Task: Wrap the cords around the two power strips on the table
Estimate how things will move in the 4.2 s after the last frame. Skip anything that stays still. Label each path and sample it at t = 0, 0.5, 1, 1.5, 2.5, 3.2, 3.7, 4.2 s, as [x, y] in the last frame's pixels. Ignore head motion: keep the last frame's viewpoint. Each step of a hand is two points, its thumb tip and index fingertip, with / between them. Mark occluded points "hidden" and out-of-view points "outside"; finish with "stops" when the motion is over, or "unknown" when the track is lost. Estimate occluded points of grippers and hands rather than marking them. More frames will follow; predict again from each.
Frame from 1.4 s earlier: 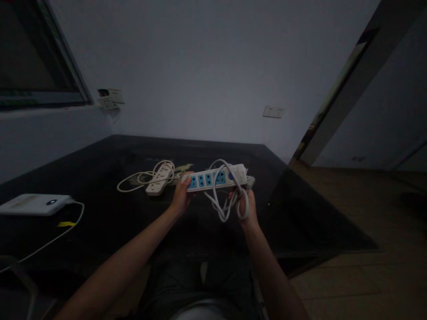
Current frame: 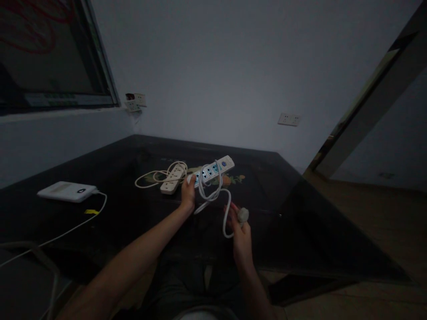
white power strip with blue sockets and cord: [211, 172] [198, 165] [219, 180] [221, 186] [218, 188] [219, 189] [222, 189] [218, 190]
right hand: [232, 212]/[229, 206] [268, 255]/[256, 266] [262, 220]/[262, 213] [238, 179]/[237, 178] [222, 184]/[224, 191] [227, 198]/[227, 199] [223, 193]/[222, 194] [219, 188]/[217, 188]

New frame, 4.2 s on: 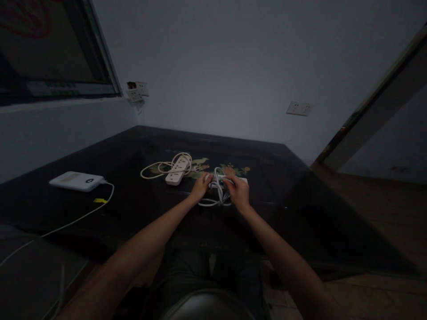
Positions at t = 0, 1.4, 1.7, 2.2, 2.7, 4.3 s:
white power strip with blue sockets and cord: [223, 182] [220, 180] [220, 181] [217, 180] [214, 180] [200, 172]
left hand: [212, 174]/[212, 179] [210, 177]/[211, 177] [210, 178]/[210, 178] [209, 179]/[208, 180] [206, 178]/[209, 173] [192, 181]/[195, 176]
right hand: [224, 180]/[223, 180] [214, 172]/[207, 169] [212, 173]/[210, 174] [214, 167]/[215, 164] [213, 168]/[209, 163] [207, 166]/[209, 160]

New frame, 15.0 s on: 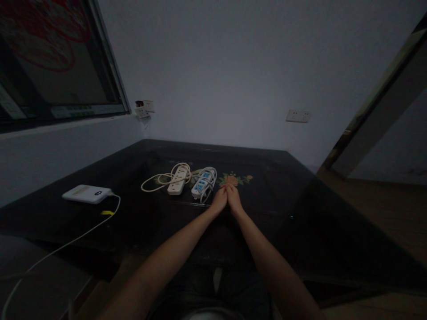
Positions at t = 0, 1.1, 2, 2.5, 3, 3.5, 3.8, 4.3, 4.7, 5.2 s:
white power strip with blue sockets and cord: [204, 181] [204, 181] [204, 181] [204, 181] [204, 182] [205, 181] [214, 182] [233, 201] [234, 200] [230, 206]
left hand: [229, 190]/[234, 190] [228, 190]/[233, 192] [229, 189]/[234, 190] [228, 179]/[232, 184] [196, 177]/[197, 178] [203, 187]/[200, 183] [212, 191]/[207, 186] [229, 208]/[224, 202] [225, 208]/[223, 200] [222, 206]/[222, 201]
right hand: [226, 186]/[222, 188] [226, 186]/[222, 188] [227, 186]/[222, 188] [232, 178]/[223, 180] [214, 189]/[219, 181] [205, 195]/[209, 182] [214, 198]/[216, 188] [236, 224]/[236, 209] [248, 202]/[242, 199] [229, 194]/[228, 191]

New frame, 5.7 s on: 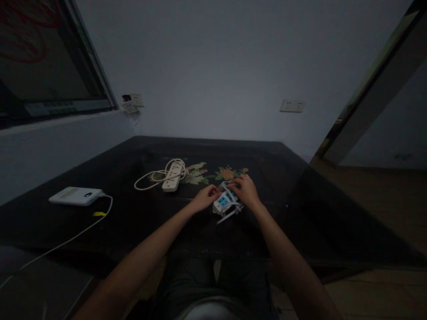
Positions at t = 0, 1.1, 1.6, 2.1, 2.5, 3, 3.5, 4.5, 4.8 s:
white power strip with blue sockets and cord: [228, 199] [220, 187] [223, 187] stops
left hand: [222, 195]/[219, 193] [211, 185]/[213, 182] [209, 186]/[211, 180] [208, 187]/[213, 180] [208, 186]/[213, 180] [237, 191]/[238, 192] [235, 190]/[238, 194] [235, 194]/[237, 188] [230, 191]/[236, 184]
right hand: [229, 185]/[229, 184] [234, 180]/[234, 182] [246, 173]/[246, 174] [288, 165]/[286, 170] [281, 164]/[279, 169] [269, 167]/[274, 164] [257, 178]/[256, 171] [239, 190]/[239, 184] [236, 183]/[231, 181]

